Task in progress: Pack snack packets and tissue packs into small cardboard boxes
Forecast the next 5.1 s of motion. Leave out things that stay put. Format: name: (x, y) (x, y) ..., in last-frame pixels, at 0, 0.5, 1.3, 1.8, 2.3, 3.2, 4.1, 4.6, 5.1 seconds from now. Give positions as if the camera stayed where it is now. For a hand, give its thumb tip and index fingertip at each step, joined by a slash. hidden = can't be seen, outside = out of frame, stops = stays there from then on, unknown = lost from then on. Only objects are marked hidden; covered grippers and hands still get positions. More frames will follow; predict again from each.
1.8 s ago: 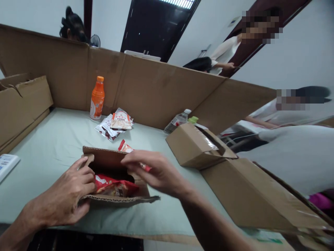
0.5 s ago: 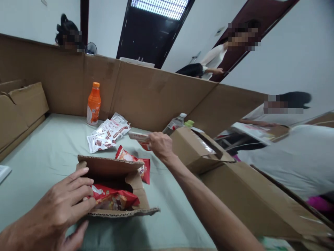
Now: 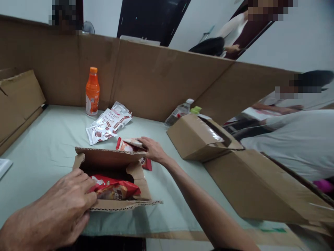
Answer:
small taped cardboard box: (112, 180) (112, 182) (106, 183) (107, 200) (109, 194) (111, 185) (112, 183) (108, 185) (96, 198)
white packet with brown squares: (99, 132) (99, 132) (132, 113) (109, 179) (100, 169) (98, 178) (105, 181) stops
white packet with brown squares: (111, 120) (111, 120) (111, 120) (111, 120) (111, 120) (111, 120) (107, 121) (104, 132) (86, 192)
left hand: (87, 208)/(102, 204) (86, 216)/(91, 218) (85, 209)/(87, 214) (84, 206)/(100, 202) (80, 209)/(83, 211) (85, 210)/(85, 207) (90, 217)/(93, 200) (88, 208)/(87, 207) (88, 206)/(86, 208)
right hand: (139, 150)/(136, 139) (138, 146)/(130, 140) (148, 120)/(139, 122) (145, 170)/(124, 169) (122, 178)/(109, 171) (111, 180)/(98, 175) (114, 127)/(109, 128) unknown

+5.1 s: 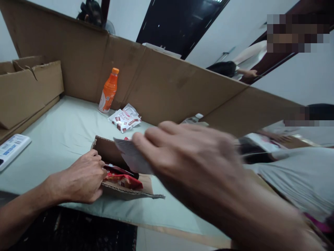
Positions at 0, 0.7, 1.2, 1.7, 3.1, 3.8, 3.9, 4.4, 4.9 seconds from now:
small taped cardboard box: (121, 171) (122, 166) (125, 167) (120, 169) (144, 193) (225, 185) stops
orange and white Squirrels snack packet: (148, 143) (148, 143) (148, 143) (148, 143) (148, 143) (148, 143) (148, 143) (148, 143) (130, 133)
red snack packet: (133, 145) (133, 145) (133, 145) (133, 145) (133, 145) (133, 145) (133, 145) (121, 147) (111, 136)
white packet with brown squares: (133, 155) (117, 157) (113, 160) (117, 160) hidden hidden hidden hidden hidden
left hand: (102, 184)/(99, 185) (101, 183)/(103, 182) (99, 183)/(99, 183) (89, 173)/(99, 151) (115, 188)/(127, 171) (118, 175)/(123, 165) (121, 166)/(123, 154) (110, 155)/(111, 140) (100, 139)/(98, 131)
right hand: (140, 146)/(137, 159) (136, 156)/(133, 156) (120, 164)/(110, 162) (137, 148)/(130, 141) (169, 237)/(163, 196) (217, 187)/(223, 179) (183, 181)/(186, 170) (130, 154)/(129, 141) (133, 145)/(134, 138)

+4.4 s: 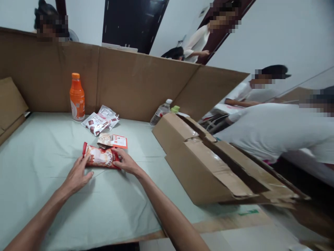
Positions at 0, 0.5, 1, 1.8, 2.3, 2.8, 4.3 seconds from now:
small cardboard box with notched flaps: outside outside outside (35, 167) (76, 192) (75, 192) (76, 204)
orange and white Squirrels snack packet: (113, 141) (109, 140) (103, 142) (103, 141) (102, 140) (120, 139) (78, 159)
red snack packet: (102, 157) (87, 150) (79, 149) (79, 149) (79, 149) (79, 149) hidden
left hand: (91, 170)/(90, 153) (79, 154)/(76, 146) (40, 149)/(32, 135) outside/(0, 191) (31, 227)/(46, 226) (32, 227)/(45, 226) (47, 244)/(46, 238)
right hand: (113, 162)/(110, 148) (114, 152)/(114, 143) (112, 158)/(114, 147) (120, 152)/(121, 145) (107, 155)/(105, 142) (124, 143)/(123, 141) (73, 161)/(78, 152)

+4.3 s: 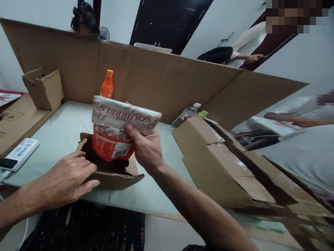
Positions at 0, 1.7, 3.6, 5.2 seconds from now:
orange and white Squirrels snack packet: (121, 129) (113, 174) (113, 174) hidden
red snack packet: hidden (109, 133) (109, 164) (109, 164)
white packet with brown squares: (116, 113) (116, 113) (117, 118) (99, 155)
left hand: (97, 177)/(93, 176) (81, 180)/(90, 182) (85, 177)/(93, 174) (88, 169)/(91, 176)
right hand: (126, 124)/(123, 123) (110, 136)/(113, 135) (121, 122)/(122, 123) (110, 157)/(109, 161)

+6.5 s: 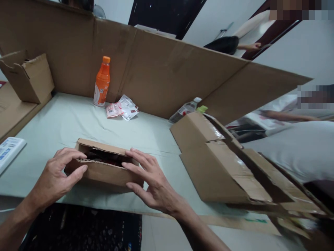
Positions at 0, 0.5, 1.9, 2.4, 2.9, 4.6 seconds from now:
small cardboard box with notched flaps: (104, 166) (104, 164) (104, 161) (170, 127) (175, 126) (179, 128)
small cardboard box with torn edges: (29, 77) (29, 77) (29, 77) (29, 77) (29, 77) (103, 134)
left hand: (83, 162)/(84, 158) (80, 169)/(83, 159) (88, 158)/(93, 147) (103, 150)/(102, 143) (104, 152)/(105, 146) (83, 147)/(71, 117)
right hand: (128, 182)/(121, 165) (127, 183)/(120, 169) (121, 183)/(107, 159) (176, 131)/(180, 120) (179, 123)/(188, 120) (136, 138)/(130, 133)

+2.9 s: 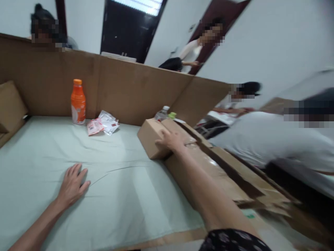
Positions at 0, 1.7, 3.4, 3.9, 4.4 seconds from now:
small cardboard box with torn edges: (10, 106) (79, 164) hidden hidden (91, 165)
white packet with brown squares: (108, 123) (108, 123) (109, 124) (113, 138) (113, 138)
pink and white packet: (95, 127) (95, 127) (95, 127) (95, 127) (87, 141)
left hand: (87, 180)/(88, 171) (56, 183)/(42, 148) unknown
right hand: (157, 136)/(163, 132) (119, 158)/(113, 152) (115, 126)/(117, 126) (125, 138)/(129, 132) (93, 144)/(96, 144)

